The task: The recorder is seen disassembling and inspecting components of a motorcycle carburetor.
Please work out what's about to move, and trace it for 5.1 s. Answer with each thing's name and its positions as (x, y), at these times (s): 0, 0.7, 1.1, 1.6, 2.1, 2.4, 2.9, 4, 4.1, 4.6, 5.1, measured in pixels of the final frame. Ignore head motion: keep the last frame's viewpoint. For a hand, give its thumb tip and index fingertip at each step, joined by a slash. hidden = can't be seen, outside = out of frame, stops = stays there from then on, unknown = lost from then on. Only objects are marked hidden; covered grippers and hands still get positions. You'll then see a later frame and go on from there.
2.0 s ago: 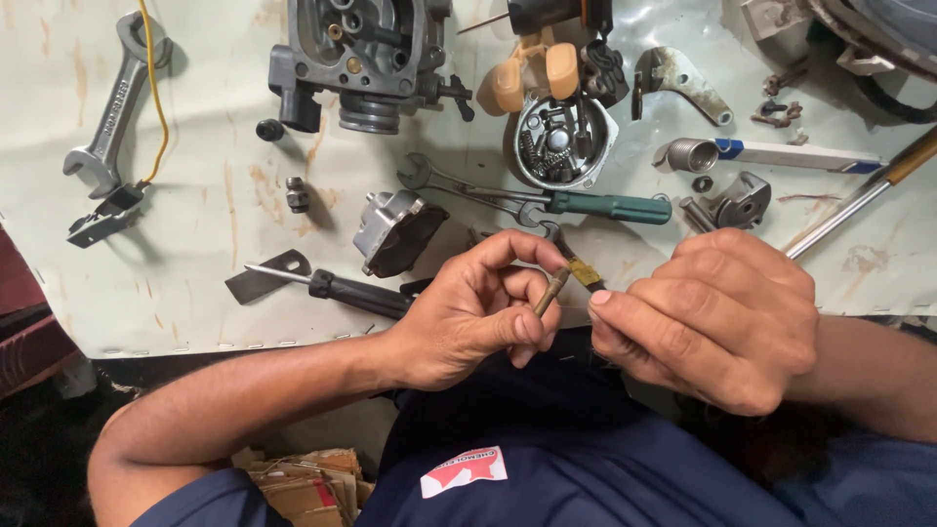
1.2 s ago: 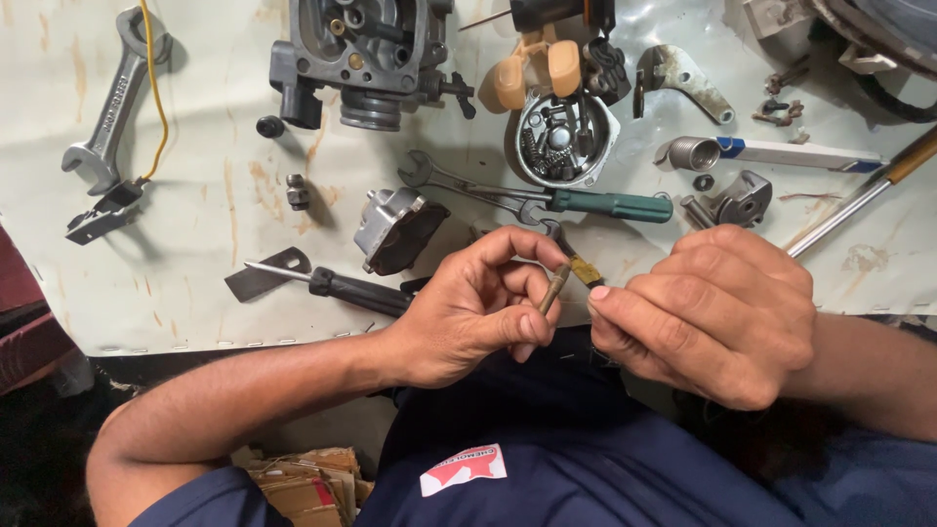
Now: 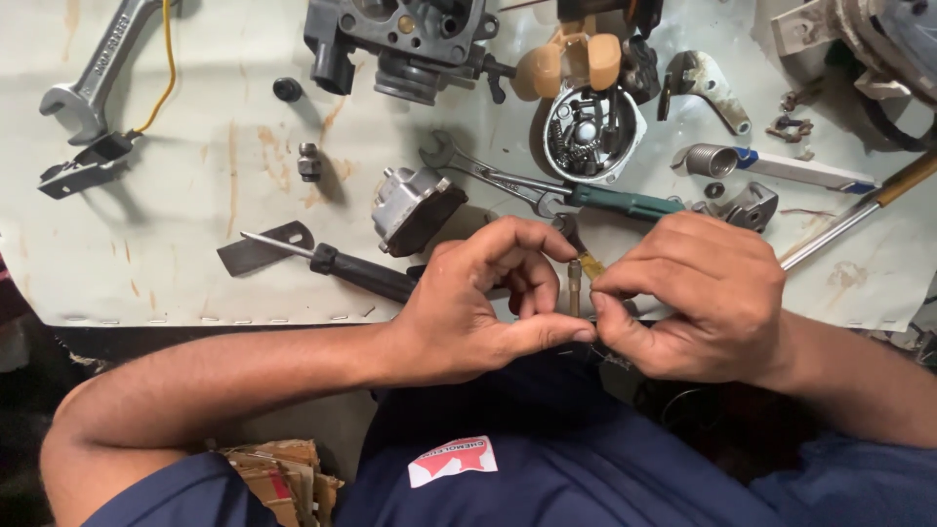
small brass jet tube: (574, 288) (576, 294) (574, 296) (568, 295) (544, 305) (547, 300) (555, 293) (569, 295) (578, 311) (587, 289) (592, 289)
left hand: (578, 332)/(566, 253) (579, 342)/(569, 262) (579, 344)/(569, 262) (572, 343)/(561, 261) (556, 328)/(533, 278) (561, 330)/(531, 277) (568, 327)/(537, 265) (557, 283)/(566, 262) (558, 290)/(583, 243) (555, 311)/(566, 304) (563, 318)/(565, 304)
right hand: (589, 291)/(608, 280) (590, 296)/(611, 283) (584, 299)/(602, 287) (600, 290)/(623, 276) (580, 322)/(592, 306) (566, 313)/(577, 291) (590, 291)/(599, 277) (640, 314)/(660, 307) (642, 313)/(665, 308) (649, 304)/(678, 297) (645, 301)/(672, 284)

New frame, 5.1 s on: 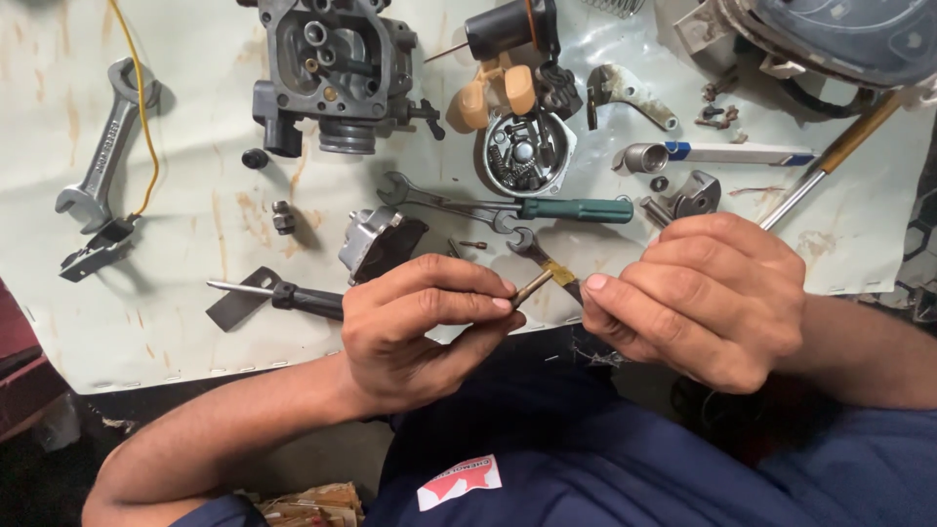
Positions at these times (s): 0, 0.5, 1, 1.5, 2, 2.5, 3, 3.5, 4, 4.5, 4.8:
small brass jet tube: (531, 287) (532, 290) (530, 291) (530, 295) (526, 294) (517, 284) (518, 304) (520, 301) (528, 300) stops
left hand: (512, 317)/(503, 304) (523, 323)/(501, 308) (522, 323)/(507, 313) (522, 326)/(503, 313) (515, 313)/(495, 300) (484, 293)/(475, 280) (489, 293)/(487, 276) (491, 292)/(479, 275) stops
right hand: (578, 292)/(594, 272) (573, 295)/(588, 276) (569, 294)/(583, 276) (563, 308)/(574, 285) (562, 312)/(571, 284) (569, 330)/(584, 310) (583, 336)/(593, 322) (575, 338)/(581, 317) (565, 326)/(571, 305) (556, 325)/(568, 301) (555, 320)/(567, 293)

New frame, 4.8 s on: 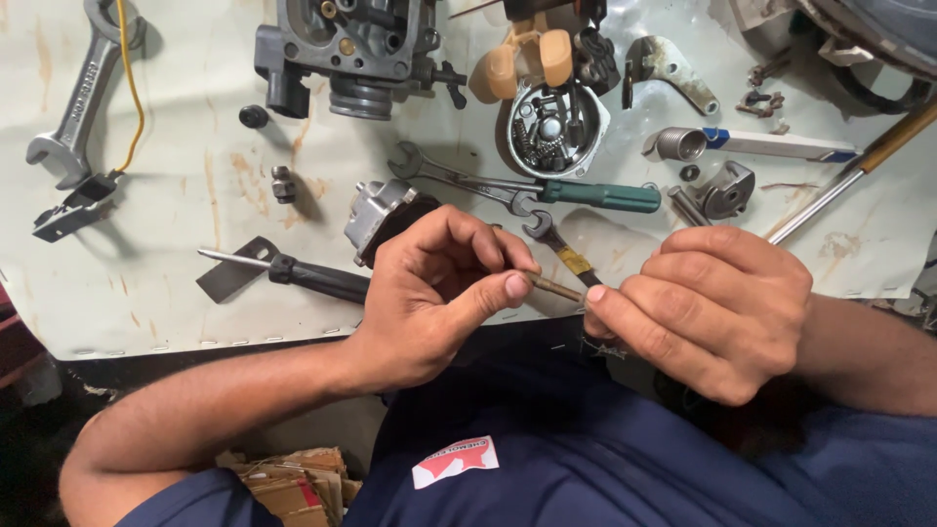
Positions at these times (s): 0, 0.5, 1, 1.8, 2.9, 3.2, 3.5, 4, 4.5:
small brass jet tube: (553, 287) (547, 287) (545, 283) (545, 293) (547, 282) (541, 275) (538, 274) (523, 306) (525, 318)
left hand: (515, 284)/(496, 266) (510, 285)/(488, 267) (510, 286)/(488, 263) (519, 275)/(503, 260) (521, 281)/(501, 240) (516, 276)/(501, 233) (514, 274)/(498, 229) (513, 263)/(509, 241) (518, 281)/(517, 255)
right hand: (578, 314)/(595, 287) (583, 319)/(598, 291) (579, 311)/(595, 286) (576, 306)/(590, 287) (572, 308)/(591, 283) (578, 305)/(598, 282) (578, 312)/(600, 283) (886, 170)/(895, 140) (873, 229)/(886, 202)

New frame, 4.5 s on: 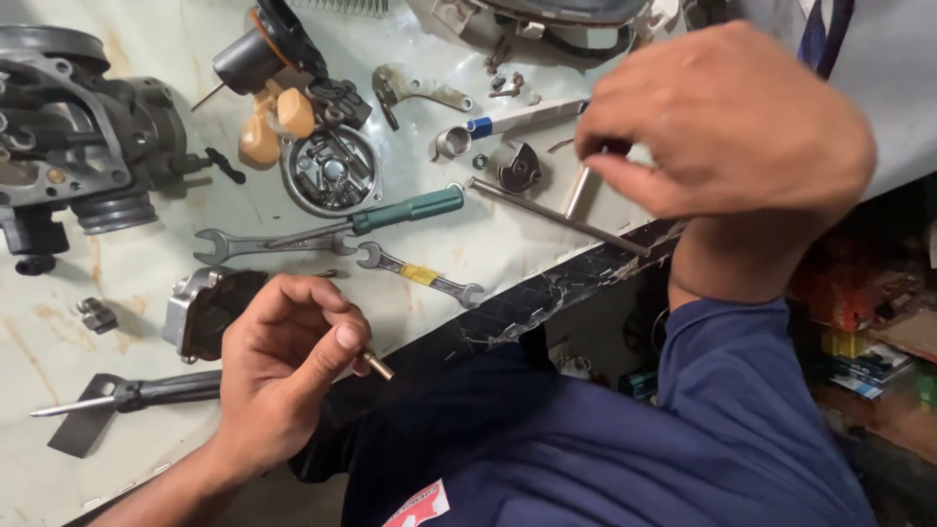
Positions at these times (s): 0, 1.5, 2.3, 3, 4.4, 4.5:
small brass jet tube: (375, 363) (383, 355) (353, 344) (363, 342) (347, 338) (344, 333)
short copper wire: (561, 145) (566, 123) (548, 186) (488, 355) hidden hidden
left hand: (351, 333)/(343, 309) (347, 332)/(331, 308) (314, 326)/(306, 312) (328, 346)/(319, 309) (305, 347)/(294, 313) (299, 341)/(288, 310)
right hand: (597, 164)/(599, 139) (566, 120)/(575, 108) (559, 194)/(561, 177) (448, 389)/(486, 365) (431, 331)/(475, 299) (436, 321)/(467, 295)

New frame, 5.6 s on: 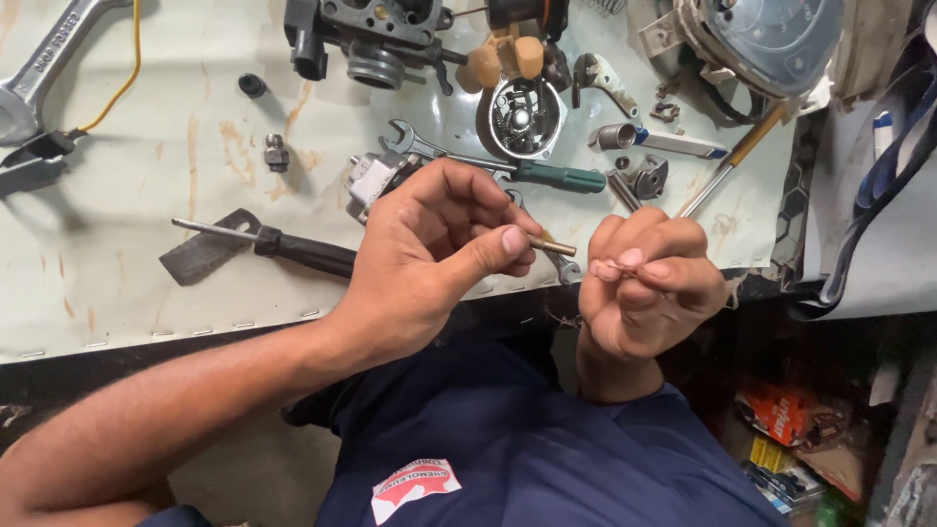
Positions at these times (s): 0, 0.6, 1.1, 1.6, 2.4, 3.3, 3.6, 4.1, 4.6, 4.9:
small brass jet tube: (550, 246) (556, 260) (557, 264) (559, 263) (557, 257) (524, 212) (523, 198) (532, 198) (536, 203) (524, 203)
short copper wire: (615, 266) (596, 274) (587, 277) (590, 272) (590, 268) (575, 210) (573, 209) (569, 207) (565, 205) (562, 201)
left hand: (512, 234)/(502, 206) (517, 239)/(510, 213) (514, 243)/(507, 217) (515, 240)/(507, 216) (514, 235)/(505, 223) (494, 227)/(465, 181) (496, 217)/(466, 176) (515, 205)/(495, 166) (505, 203)/(483, 165) (494, 194)/(474, 162)
right hand: (634, 294)/(648, 273) (615, 303)/(636, 283) (607, 310)/(629, 295) (618, 293)/(638, 269) (604, 279)/(629, 270) (562, 222)/(565, 185) (562, 199)/(575, 181) (550, 203)/(567, 187) (577, 197)/(586, 185) (581, 194)/(588, 182)

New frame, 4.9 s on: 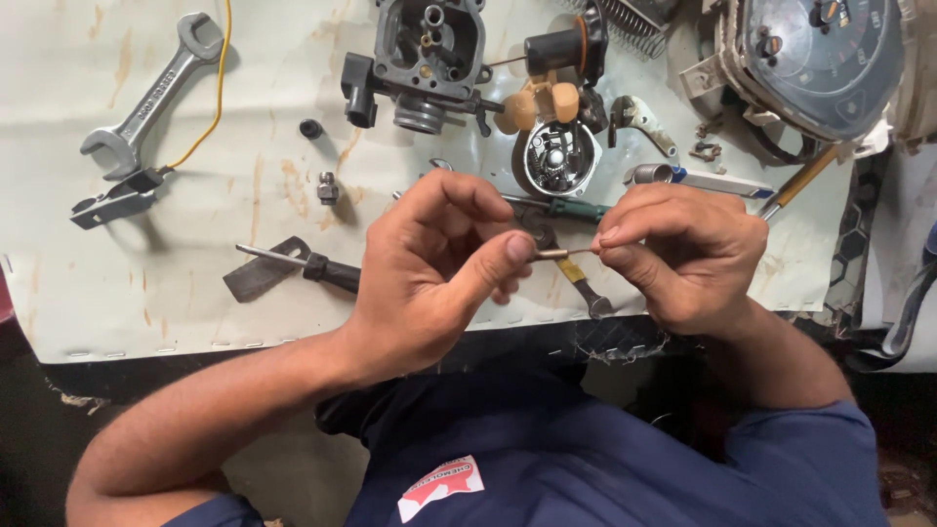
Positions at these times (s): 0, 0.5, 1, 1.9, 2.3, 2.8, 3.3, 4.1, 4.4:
small brass jet tube: (546, 255) (538, 242) (540, 290) (571, 290) (574, 297) (577, 286) (572, 286) (620, 328) (666, 277)
short copper wire: (584, 250) (582, 235) (782, 199) (748, 207) hidden hidden hidden hidden hidden
left hand: (518, 247)/(503, 217) (501, 235)/(487, 206) (514, 258)/(498, 241) (553, 273)/(539, 241) (555, 281)/(540, 247) (558, 279)/(542, 244) (562, 299)/(543, 246) (593, 364)/(534, 346) (594, 351)/(515, 365)
right hand: (602, 245)/(609, 235) (607, 235)/(613, 223) (807, 207)/(821, 202) (759, 225)/(772, 214) (786, 224)/(790, 206) (834, 211)/(818, 195) (575, 285)/(581, 264) (648, 340)/(643, 315) (714, 257)/(686, 229)

